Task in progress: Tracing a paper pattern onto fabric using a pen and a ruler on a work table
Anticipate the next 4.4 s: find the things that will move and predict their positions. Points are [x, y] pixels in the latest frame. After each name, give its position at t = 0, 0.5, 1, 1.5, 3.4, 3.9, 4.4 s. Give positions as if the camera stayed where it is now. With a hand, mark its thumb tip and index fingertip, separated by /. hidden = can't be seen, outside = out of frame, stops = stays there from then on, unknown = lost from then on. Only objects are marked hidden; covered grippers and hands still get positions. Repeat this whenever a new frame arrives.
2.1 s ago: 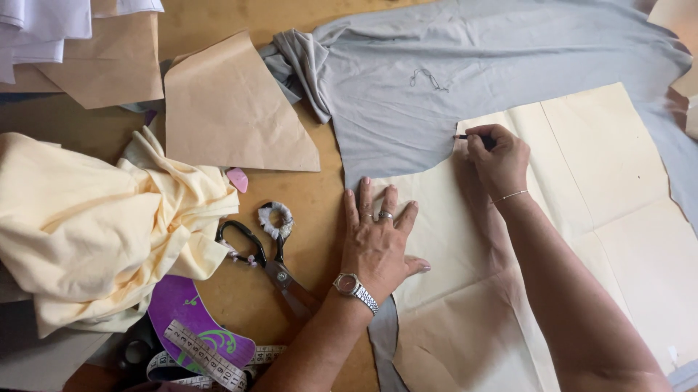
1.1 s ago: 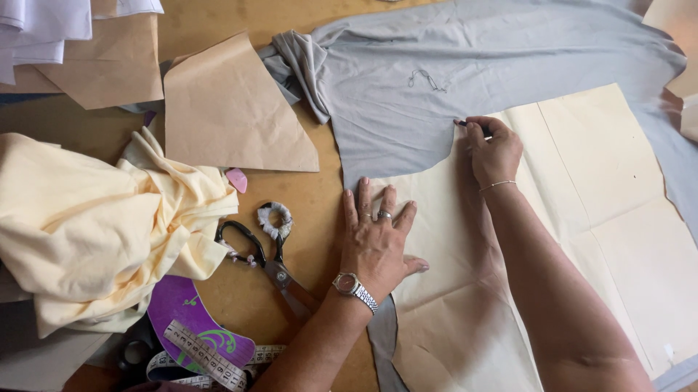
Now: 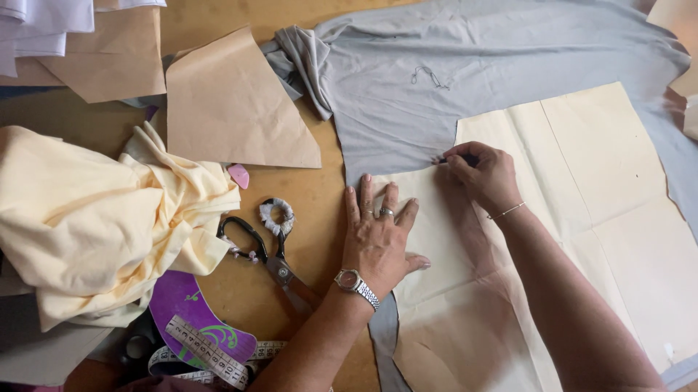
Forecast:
blue pen: [454, 160] [471, 150] [445, 164] [466, 181] hidden hidden outside
left hand: [429, 263]/[414, 201] [429, 264]/[413, 202] [428, 264]/[413, 202] [428, 264]/[412, 203] outside outside outside
right hand: [448, 163]/[446, 157] [478, 151]/[475, 147] [445, 165]/[442, 157] [473, 171]/[457, 181] unknown

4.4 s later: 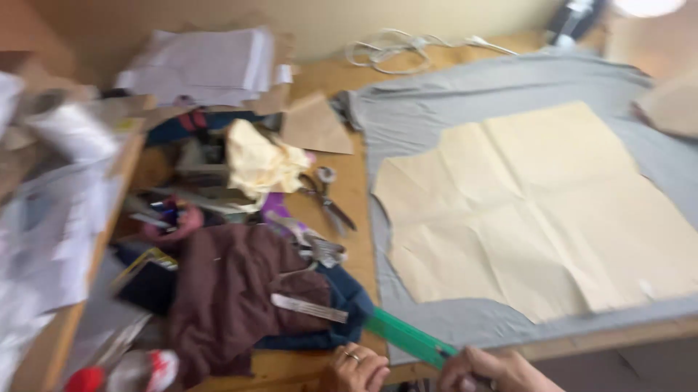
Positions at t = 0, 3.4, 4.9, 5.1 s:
large tan paper pattern: [529, 207] [615, 159] hidden hidden
left hand: [388, 367]/[384, 363] [614, 261]/[612, 265] outside outside/[681, 366]

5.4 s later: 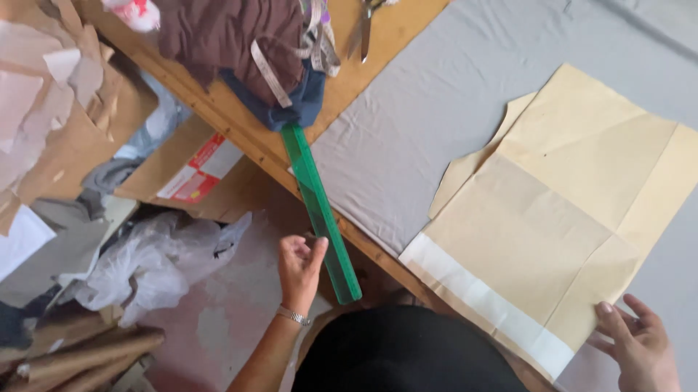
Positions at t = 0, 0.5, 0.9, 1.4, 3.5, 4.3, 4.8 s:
large tan paper pattern: [556, 218] [556, 225] [563, 220] [599, 228] outside [526, 163] [508, 156]
blue pen: hidden hidden [697, 298] outside hidden outside outside
green plastic ruler: [321, 212] [309, 207] [311, 192] stops
left hand: [323, 242]/[305, 243] [323, 231]/[307, 227] [457, 180]/[447, 159] outside [584, 275]/[616, 281] [365, 146]/[372, 126] [380, 155]/[358, 142]
right hand: [605, 304]/[619, 296] [607, 292]/[646, 279] [625, 296]/[671, 267] [672, 376]/outside outside outside unknown

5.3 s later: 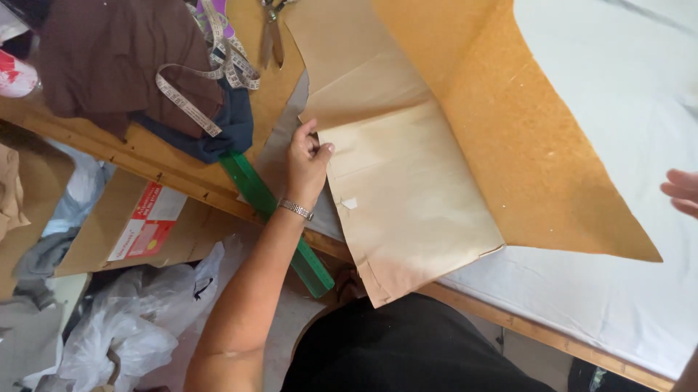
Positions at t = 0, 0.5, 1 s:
large tan paper pattern: [447, 131] [477, 143] [449, 193]
blue pen: outside outside [603, 311]
left hand: [330, 145]/[315, 122] [309, 125]/[306, 99] [315, 138]/[310, 115]

